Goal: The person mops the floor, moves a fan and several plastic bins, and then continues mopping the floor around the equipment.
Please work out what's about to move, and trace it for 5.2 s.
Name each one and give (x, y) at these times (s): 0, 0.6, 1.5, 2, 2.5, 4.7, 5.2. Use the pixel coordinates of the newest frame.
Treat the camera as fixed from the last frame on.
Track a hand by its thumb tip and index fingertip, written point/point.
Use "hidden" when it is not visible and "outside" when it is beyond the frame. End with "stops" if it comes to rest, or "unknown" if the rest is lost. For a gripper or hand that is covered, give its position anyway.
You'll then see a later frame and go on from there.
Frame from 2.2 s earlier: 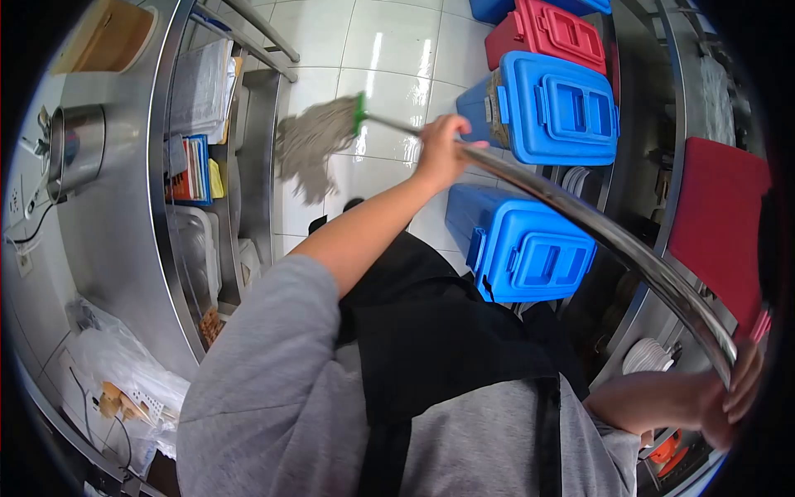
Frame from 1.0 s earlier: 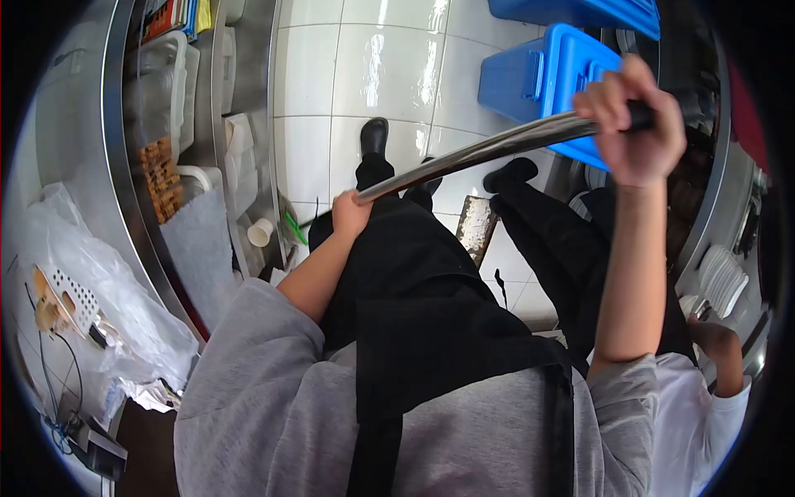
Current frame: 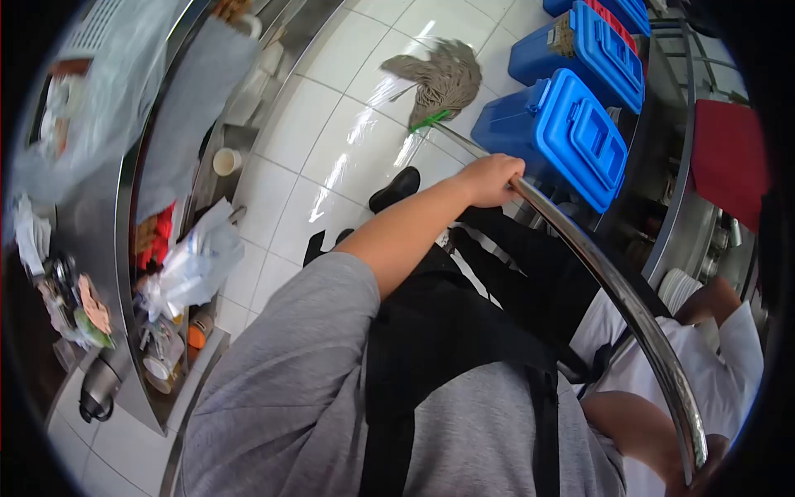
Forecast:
string mop with steel handle and green clamp: (528, 193) (301, 361) (450, 211) (354, 175) (335, 311) (309, 379) (391, 335)
left hand: (514, 189)/(514, 174) (346, 293)/(324, 295) (456, 174)/(447, 166) (367, 125)/(353, 130) (363, 236)/(348, 247) (340, 328)/(324, 329) (448, 264)/(446, 254)

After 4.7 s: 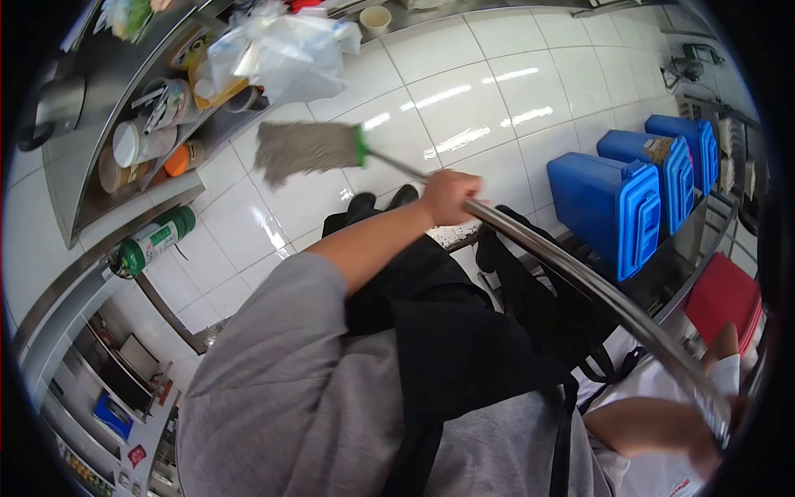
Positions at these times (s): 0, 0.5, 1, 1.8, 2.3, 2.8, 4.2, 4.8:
string mop with steel handle and green clamp: (489, 215) (608, 212) (513, 281) (238, 408) (200, 426) (192, 441) stops
left hand: (485, 202)/(464, 194) (582, 215)/(586, 205) (485, 264)/(498, 262) (228, 352)/(247, 368) (223, 316)/(230, 322) (295, 241)/(306, 238) (225, 426)/(226, 424) (183, 419)/(187, 419)

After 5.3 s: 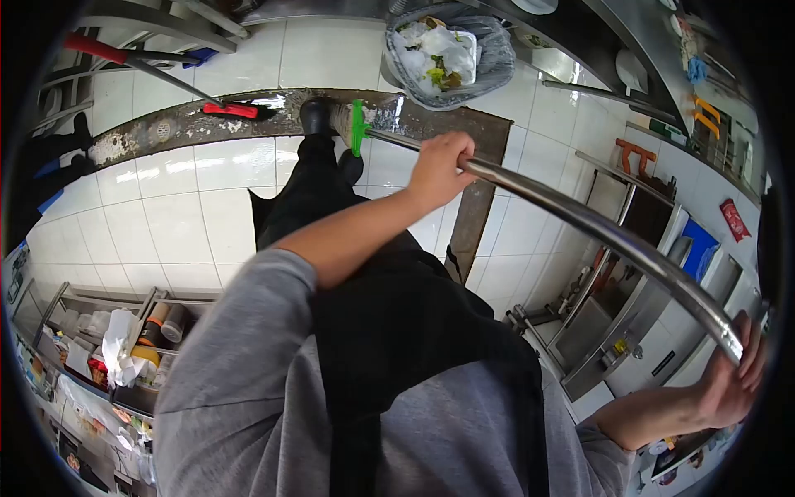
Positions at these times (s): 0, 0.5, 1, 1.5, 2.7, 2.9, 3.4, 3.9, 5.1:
string mop with steel handle and green clamp: (489, 173) (512, 177) (521, 202) (505, 156) (617, 151) (612, 181) (608, 223) (632, 143) (630, 78)
left hand: (473, 168)/(467, 158) (506, 181)/(487, 170) (504, 210)/(493, 198) (499, 149)/(475, 152) outside outside outside outside outside

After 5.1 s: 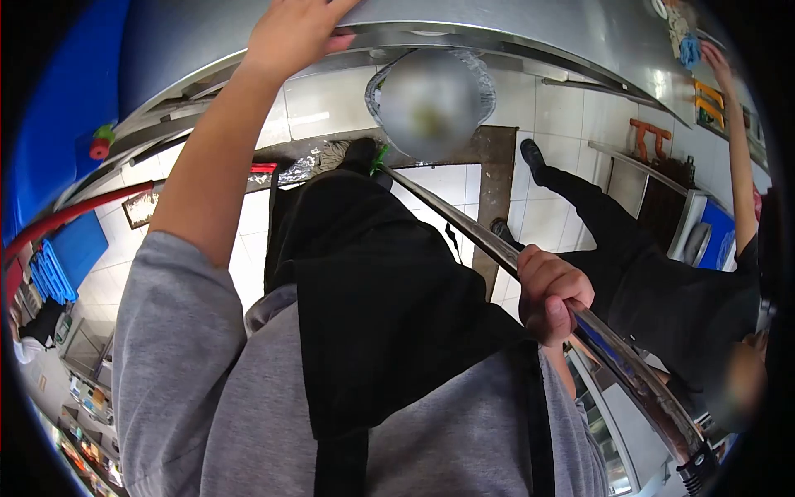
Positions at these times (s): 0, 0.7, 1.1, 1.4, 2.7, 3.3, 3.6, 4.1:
string mop with steel handle and green clamp: (491, 244) (419, 222) (438, 240) (438, 240) (501, 237) (508, 257) (511, 286) (520, 308)
right hand: (548, 303)/(549, 300) (487, 294)/(493, 287) (500, 295)/(503, 285) (502, 269)/(499, 268) (656, 298)/(643, 296) (683, 374)/(664, 370) (658, 437)/(643, 426) (662, 462)/(668, 453)

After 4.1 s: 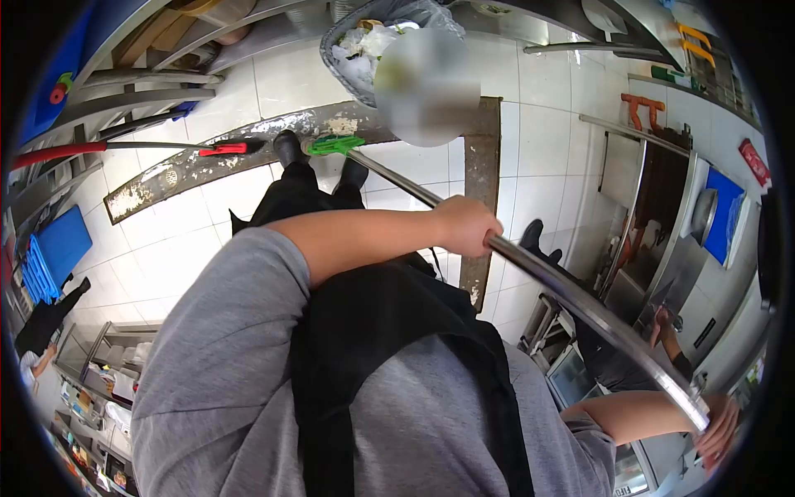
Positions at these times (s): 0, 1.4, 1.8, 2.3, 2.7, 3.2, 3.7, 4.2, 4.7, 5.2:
string mop with steel handle and green clamp: (509, 250) (383, 58) (377, 14) (428, 1) (401, 24) (462, 19) (448, 54) (447, 33) (424, 39) (494, 13)
left hand: (487, 241)/(477, 236) outside outside outside outside outside outside outside outside outside

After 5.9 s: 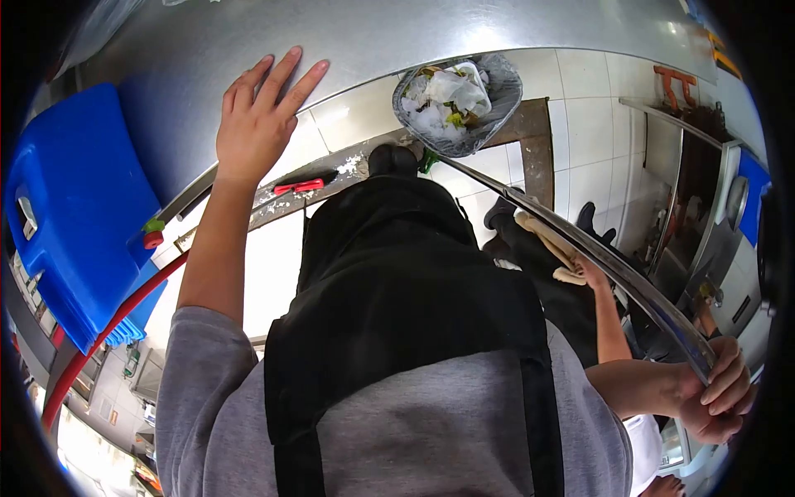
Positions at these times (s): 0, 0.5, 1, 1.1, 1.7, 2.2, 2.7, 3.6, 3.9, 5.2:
string mop with steel handle and green clamp: (571, 234) (550, 248) (502, 273) (504, 247) (462, 283) (321, 420) (238, 447) (199, 448) (183, 419) (160, 402)
left hand: (282, 109)/(326, 62) (279, 110)/(324, 65) (268, 255)/(274, 232) (272, 297)/(272, 274) (318, 355)/(307, 346) (350, 390)/(343, 386) (325, 395)/(319, 392) (201, 398)/(200, 403) (185, 381)/(186, 383) (164, 377)/(163, 378)

